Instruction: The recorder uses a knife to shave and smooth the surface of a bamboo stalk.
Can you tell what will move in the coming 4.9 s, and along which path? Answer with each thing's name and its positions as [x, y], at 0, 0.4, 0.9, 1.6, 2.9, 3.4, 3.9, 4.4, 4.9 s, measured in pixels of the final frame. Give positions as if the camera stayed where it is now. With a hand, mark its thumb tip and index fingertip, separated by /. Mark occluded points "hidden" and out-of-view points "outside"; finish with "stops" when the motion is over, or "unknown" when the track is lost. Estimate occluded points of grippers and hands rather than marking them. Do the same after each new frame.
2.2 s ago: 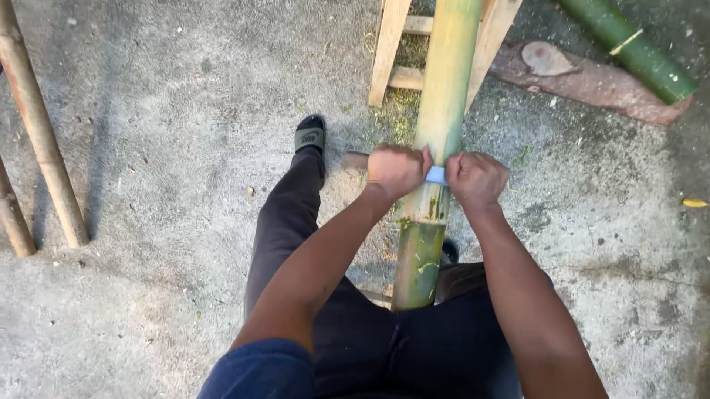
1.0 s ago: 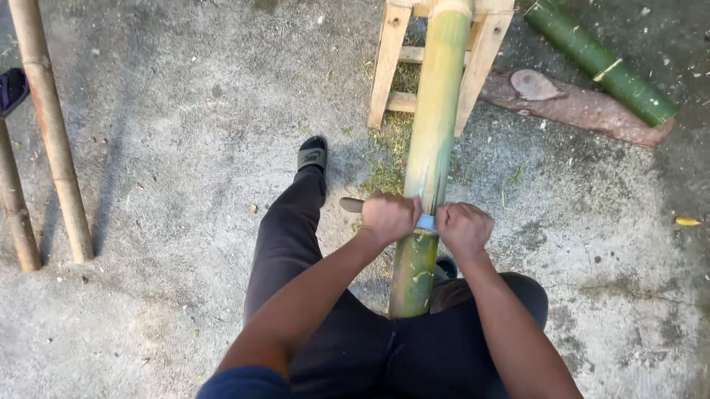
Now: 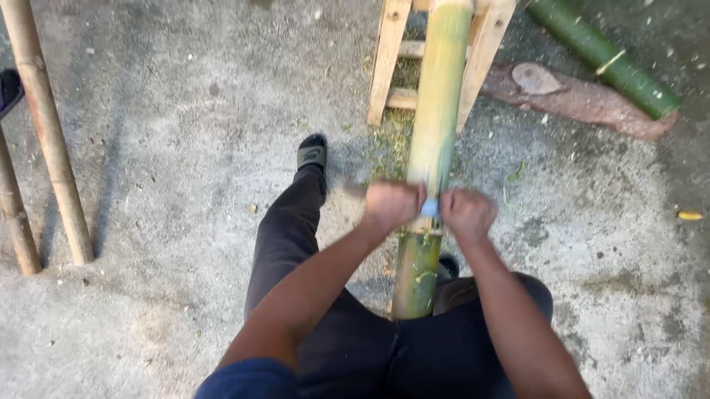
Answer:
knife with dark wooden handle: [416, 205] [417, 209] [424, 160] [422, 188] [420, 185] [416, 198] [421, 174] [416, 198] [422, 175]
left hand: [425, 180]/[405, 198] [424, 188]/[405, 206] [433, 139]/[416, 160] [433, 163]/[413, 177] [434, 161]/[415, 177] [427, 175]/[409, 190] [434, 157]/[415, 175] [428, 174]/[408, 190] [437, 164]/[415, 182]
right hand: [453, 180]/[455, 198] [452, 185]/[456, 200] [458, 144]/[458, 155] [455, 171]/[457, 183] [452, 170]/[454, 186] [447, 180]/[448, 194] [450, 160]/[448, 171] [449, 182]/[448, 197] [450, 163]/[448, 177]

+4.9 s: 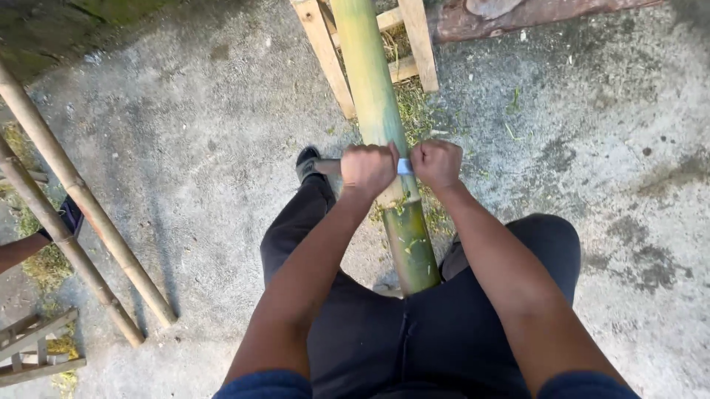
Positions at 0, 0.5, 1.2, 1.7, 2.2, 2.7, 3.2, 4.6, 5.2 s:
knife with dark wooden handle: [389, 166] [391, 191] [395, 186] [394, 178] [398, 179] [399, 183] [400, 188] [398, 218] [390, 194]
left hand: [397, 151]/[384, 175] [397, 164]/[384, 187] [399, 162]/[387, 183] [399, 156]/[388, 178] [402, 163]/[391, 186] [402, 155]/[390, 178] [403, 169]/[391, 193] [394, 193]/[381, 211] [387, 171]/[381, 194]
right hand: [415, 145]/[419, 158] [419, 167]/[421, 177] [420, 164]/[424, 176] [422, 154]/[424, 167] [423, 158]/[427, 171] [426, 159]/[430, 175] [429, 164]/[436, 182] [424, 184]/[433, 199] [414, 169]/[423, 179]

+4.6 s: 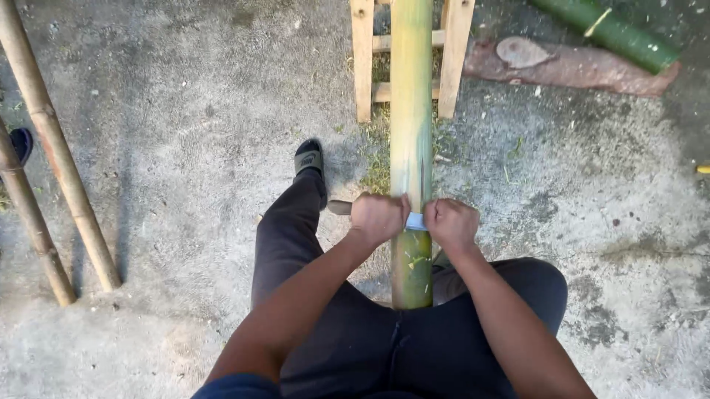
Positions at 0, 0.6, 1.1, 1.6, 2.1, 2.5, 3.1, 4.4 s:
knife with dark wooden handle: [403, 218] [401, 193] [399, 192] [400, 201] [405, 215] [414, 194] [413, 212] [413, 223]
left hand: [405, 193]/[388, 208] [404, 170]/[391, 192] [400, 170]/[389, 191] [402, 184]/[387, 207] [409, 192]/[395, 212] [420, 178]/[408, 191] [417, 192]/[401, 209] [415, 205]/[407, 205]
right hand: [435, 191]/[439, 207] [430, 175]/[435, 186] [428, 170]/[434, 183] [431, 181]/[437, 197] [436, 193]/[442, 208] [442, 184]/[444, 191] [443, 194]/[445, 207] [441, 193]/[443, 203]

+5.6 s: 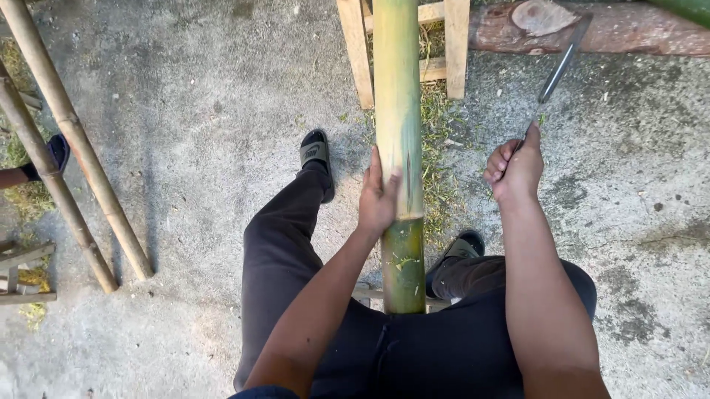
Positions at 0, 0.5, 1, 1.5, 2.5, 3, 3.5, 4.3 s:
thick, partly shaved green bamboo stalk: [397, 89] [397, 89] [397, 89] [397, 89] [397, 89] [397, 89] [397, 89] [419, 78]
knife with dark wooden handle: [544, 100] [522, 102] [515, 98] [507, 107] [499, 114] [503, 115] [501, 78] [531, 92]
left hand: [398, 170]/[370, 148] [376, 141]/[375, 144] [373, 150]/[366, 151] [367, 100]/[380, 111] [382, 89]/[395, 96] unknown
right hand: [541, 123]/[516, 156] [525, 123]/[504, 157] [522, 121]/[501, 156] [514, 131]/[498, 165] [503, 140]/[491, 174] [508, 146]/[496, 178] [505, 140]/[495, 163] [538, 128]/[545, 136]

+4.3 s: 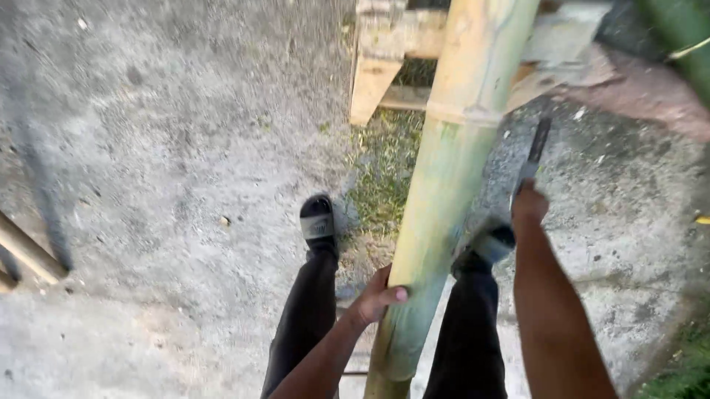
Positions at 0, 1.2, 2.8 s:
thick, partly shaved green bamboo stalk: [430, 233] [452, 230] [453, 225]
knife with dark wooden handle: [530, 166] [571, 103] [571, 103]
left hand: [406, 295]/[417, 264] [403, 280]/[429, 280] [522, 161]/[456, 140]
right hand: [522, 186]/[526, 190] [500, 199]/[493, 200] [426, 334]/[451, 326]

